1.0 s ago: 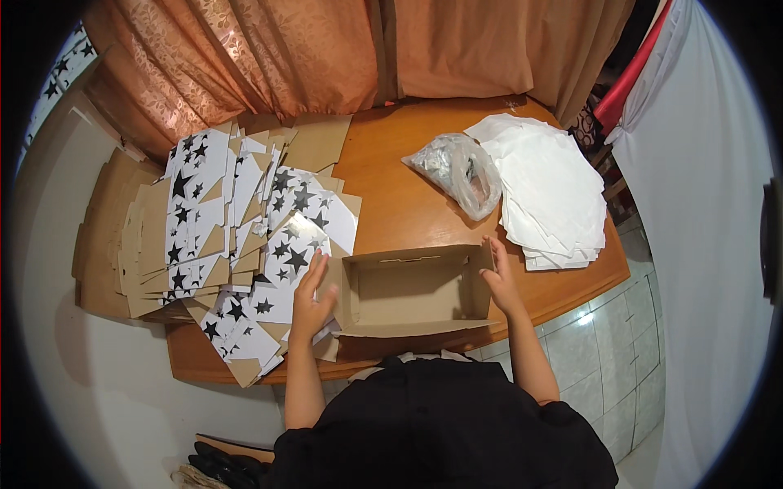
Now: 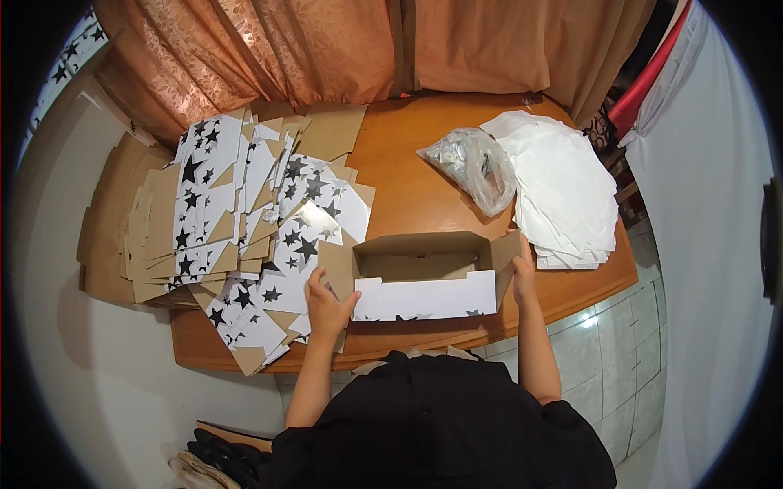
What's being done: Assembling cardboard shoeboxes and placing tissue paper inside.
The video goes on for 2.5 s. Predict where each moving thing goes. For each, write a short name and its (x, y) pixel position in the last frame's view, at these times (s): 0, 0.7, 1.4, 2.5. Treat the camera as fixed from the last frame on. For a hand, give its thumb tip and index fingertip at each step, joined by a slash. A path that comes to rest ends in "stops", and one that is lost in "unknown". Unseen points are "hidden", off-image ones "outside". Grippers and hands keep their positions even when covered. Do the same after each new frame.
white cardboard shoebox with black stars: (423, 278) (426, 280) (424, 284) (434, 250)
left hand: (353, 294)/(329, 271) (384, 304)/(384, 286) (374, 275)/(359, 249) (280, 255)/(314, 234)
right hand: (512, 260)/(509, 230) (489, 259)/(482, 239) (467, 277)/(476, 250) (547, 241)/(529, 244)

